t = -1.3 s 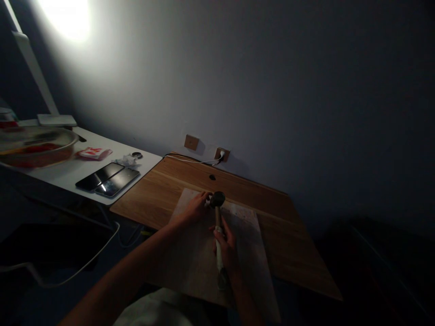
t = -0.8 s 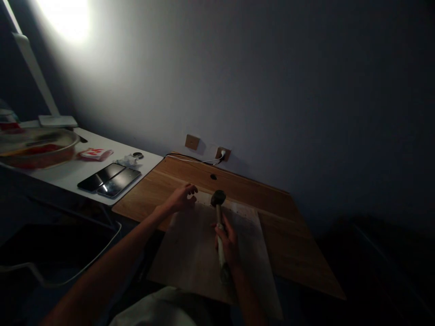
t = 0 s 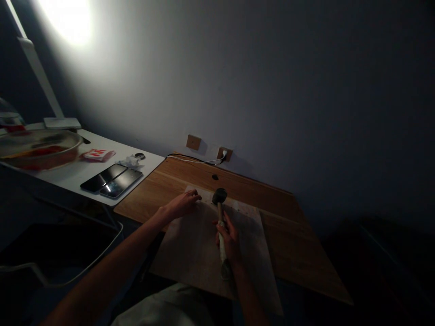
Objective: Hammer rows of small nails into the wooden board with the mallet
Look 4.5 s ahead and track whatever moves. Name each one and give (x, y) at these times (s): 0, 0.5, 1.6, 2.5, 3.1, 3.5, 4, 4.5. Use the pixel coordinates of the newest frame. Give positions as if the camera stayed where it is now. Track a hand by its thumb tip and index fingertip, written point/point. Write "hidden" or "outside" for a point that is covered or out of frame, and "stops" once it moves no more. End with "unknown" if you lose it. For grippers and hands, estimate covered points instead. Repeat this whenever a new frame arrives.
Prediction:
black rubber mallet with pale handle: (222, 225) (221, 224) (221, 225) (216, 223) (215, 224) (217, 223) (217, 223) (213, 217)
left hand: (194, 205)/(200, 204) (198, 200)/(203, 200) (203, 199)/(204, 203) (203, 201)/(209, 194) (197, 203)/(204, 201) (199, 219)/(197, 222) (198, 197)/(204, 198) (197, 199)/(202, 198)
right hand: (217, 223)/(222, 208) (217, 223)/(222, 208) (217, 223)/(222, 209) (211, 223)/(215, 208) (210, 222)/(215, 208) (212, 222)/(217, 208) (213, 222)/(217, 207) (208, 217)/(212, 203)

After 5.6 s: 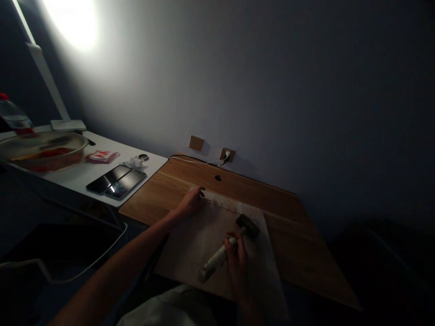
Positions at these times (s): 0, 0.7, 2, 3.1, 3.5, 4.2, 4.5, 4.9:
black rubber mallet with pale handle: (232, 243) (228, 246) (210, 239) stops
pale wooden board: (220, 243) (220, 243) (222, 241) (279, 244) (292, 247) (227, 235) (208, 236) (209, 238)
left hand: (202, 202)/(205, 190) (146, 183)/(143, 177) (178, 220)/(179, 223) (249, 269)/(250, 255) (261, 272)/(264, 258) (183, 240)/(193, 233) (165, 227)/(173, 221) (186, 197)/(194, 195)
right hand: (225, 237)/(225, 234) (226, 246)/(224, 238) (233, 255)/(232, 244) (326, 279)/(327, 272) (351, 289)/(357, 291) unknown

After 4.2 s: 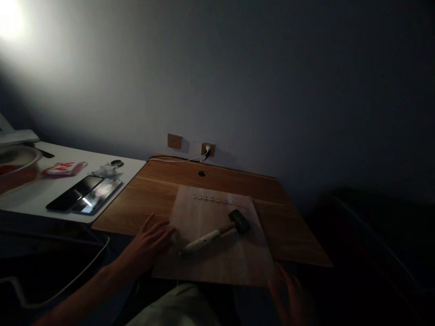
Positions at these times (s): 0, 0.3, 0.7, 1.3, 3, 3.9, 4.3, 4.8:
pale wooden board: (214, 229) (194, 233) stops
bunch of small nails: (215, 200) (215, 200) (215, 200) (215, 200) (215, 200) (193, 199) (195, 198) (192, 196)
left hand: (168, 243)/(178, 235) (146, 235)/(155, 227) (168, 199)/(177, 196) (174, 199)/(178, 199) (181, 188)/(178, 193) (183, 187)/(183, 192) (189, 202)/(192, 201) (195, 190)/(195, 197)

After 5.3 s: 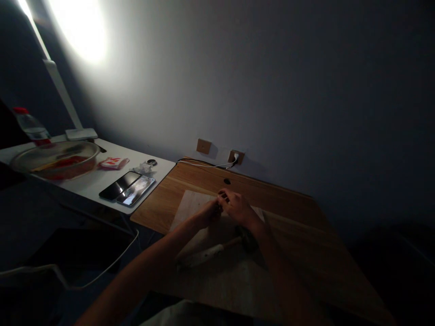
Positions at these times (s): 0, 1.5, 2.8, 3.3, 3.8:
black rubber mallet with pale handle: (223, 246) hidden (265, 265) (263, 263) (247, 257)
bunch of small nails: (222, 201) (227, 225) stops

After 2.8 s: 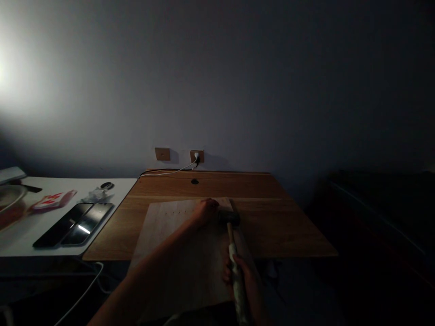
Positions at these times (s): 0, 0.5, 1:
black rubber mallet with pale handle: (232, 250) (231, 249) (217, 249)
left hand: (215, 208)/(219, 207) (212, 208)/(216, 208) (182, 232)/(187, 224)
right hand: (230, 253)/(228, 258) (225, 251)/(224, 257) (235, 247)/(235, 241)

